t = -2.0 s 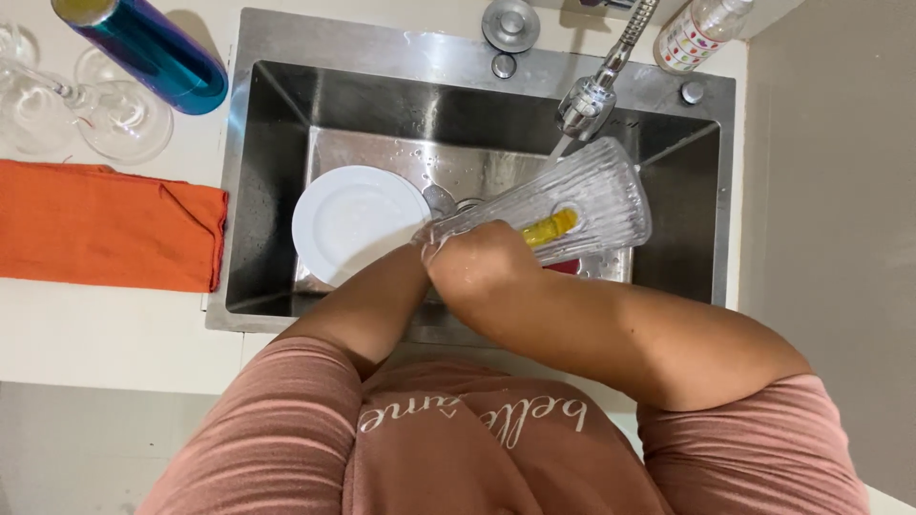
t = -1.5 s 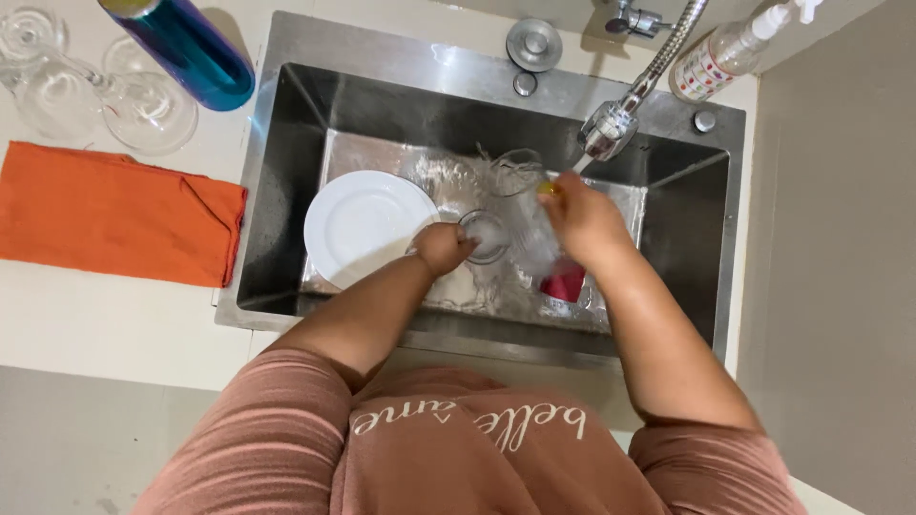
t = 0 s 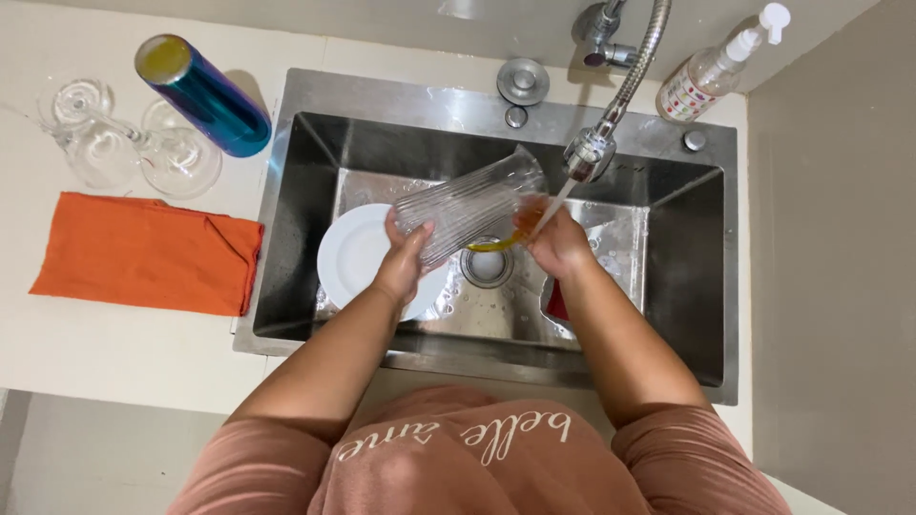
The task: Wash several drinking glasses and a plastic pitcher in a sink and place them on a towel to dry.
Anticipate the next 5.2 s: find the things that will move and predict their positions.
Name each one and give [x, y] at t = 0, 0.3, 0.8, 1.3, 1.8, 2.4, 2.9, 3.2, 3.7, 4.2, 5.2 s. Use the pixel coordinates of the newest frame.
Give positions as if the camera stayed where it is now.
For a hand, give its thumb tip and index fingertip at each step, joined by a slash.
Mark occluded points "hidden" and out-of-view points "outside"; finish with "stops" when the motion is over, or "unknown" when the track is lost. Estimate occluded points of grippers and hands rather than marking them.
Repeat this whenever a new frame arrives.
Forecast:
clear ribbed pitcher with yellow handle: [469, 205] [439, 221] [437, 234] [460, 233] [538, 212] [524, 229] [527, 227] [532, 249] [540, 267] [478, 236] [545, 224]
left hand: [431, 221]/[399, 210] [415, 250]/[354, 204] [439, 271]/[382, 202] [415, 239]/[383, 219] [423, 257]/[402, 239] [413, 260]/[409, 246] [415, 257]/[414, 249] [423, 260]/[415, 245] [423, 284]/[425, 268] [433, 281]/[438, 274] [448, 273]/[446, 266]
right hand: [556, 196]/[533, 205] [560, 177]/[555, 190] [535, 206]/[530, 201] [539, 228]/[518, 237] [552, 235]/[548, 253] [552, 221]/[555, 231] [550, 222]/[546, 234] [541, 233]/[559, 252] [487, 276]/[519, 273] [439, 309]/[439, 304] [571, 221]/[571, 240]

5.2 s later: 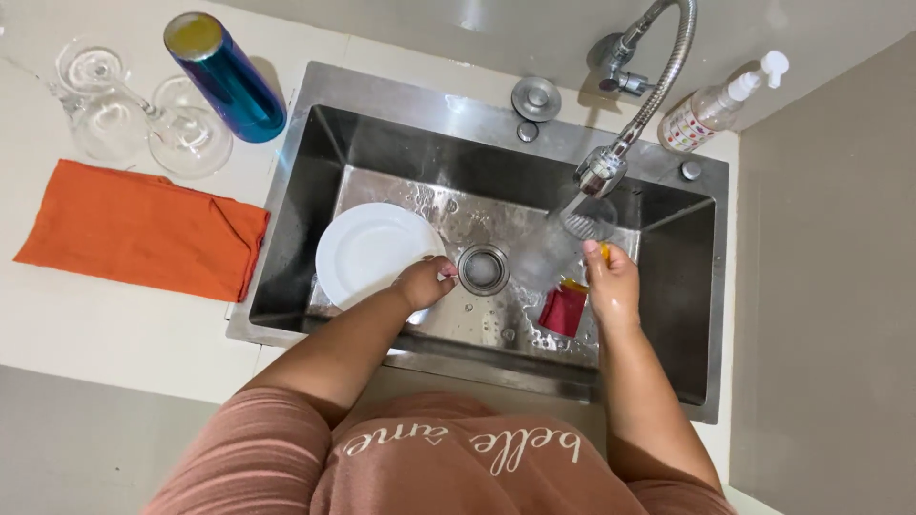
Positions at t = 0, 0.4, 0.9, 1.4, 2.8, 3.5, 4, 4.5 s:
clear ribbed pitcher with yellow handle: [561, 243] [542, 248] [540, 243] [566, 280] [478, 212] [457, 216] [486, 242] [508, 254]
left hand: [454, 281]/[452, 273] [448, 280]/[446, 272] [445, 279]/[442, 272] [456, 286]/[453, 281] [475, 277]/[432, 213] [472, 287]/[440, 223] [483, 304]/[444, 225] [491, 305]/[462, 223]
right hand: [589, 244]/[586, 262] [574, 239]/[574, 260] [568, 240]/[571, 260] [499, 284]/[518, 290] [476, 294]/[496, 283] [646, 130]/[680, 68] [708, 170]/[749, 141] [492, 315]/[522, 245]

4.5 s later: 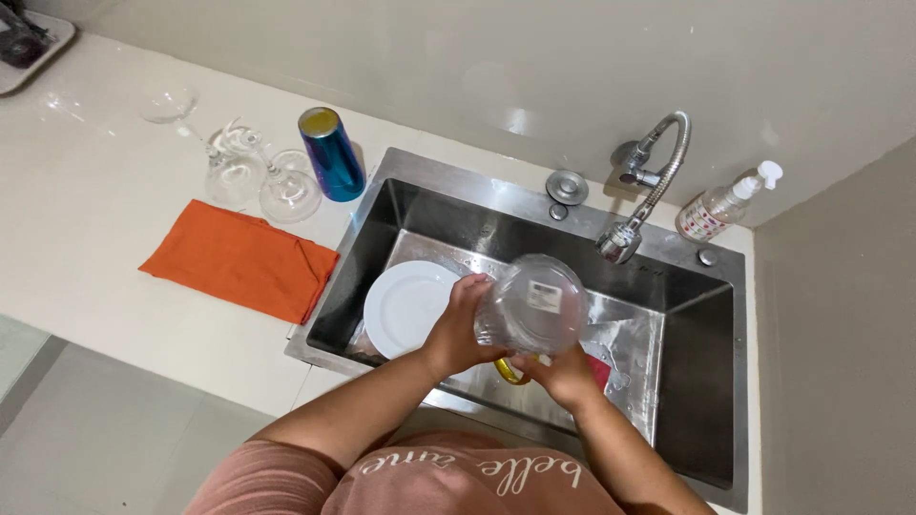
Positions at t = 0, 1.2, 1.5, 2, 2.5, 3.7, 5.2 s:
clear ribbed pitcher with yellow handle: [530, 309] [540, 301] [528, 297] [512, 316] [544, 321] [538, 18] [358, 97]
left hand: [511, 354]/[491, 277] [487, 314]/[491, 284] [497, 366]/[492, 304] [519, 355]/[510, 291] [500, 362]/[492, 293] [323, 269]/[271, 219] [316, 279]/[278, 217]
right hand: [511, 364]/[543, 302] [552, 339]/[557, 342] [543, 348]/[547, 352] [529, 357]/[530, 350] [561, 362]/[557, 363] [533, 98]/[531, 104] [379, 92]/[378, 100]

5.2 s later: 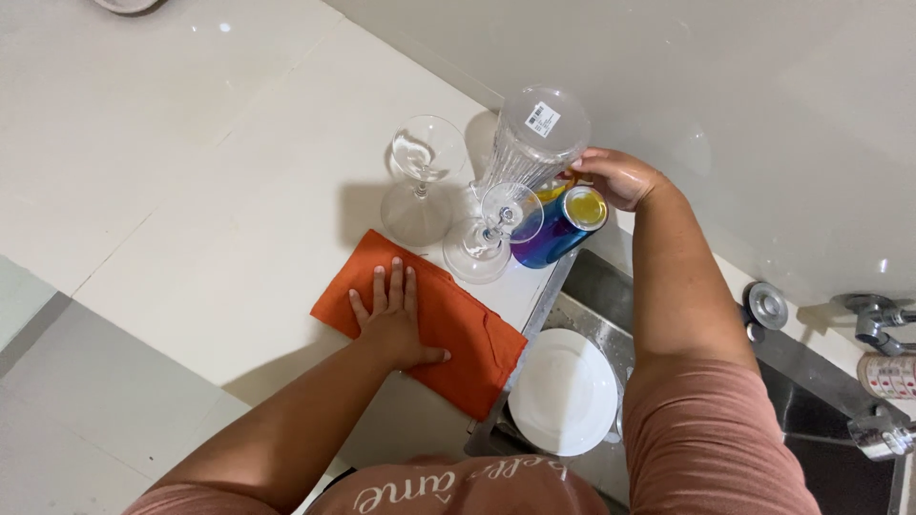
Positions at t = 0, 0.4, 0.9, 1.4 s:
right hand: [571, 163]/[556, 165] [675, 235]/[674, 226] outside/[803, 512] outside

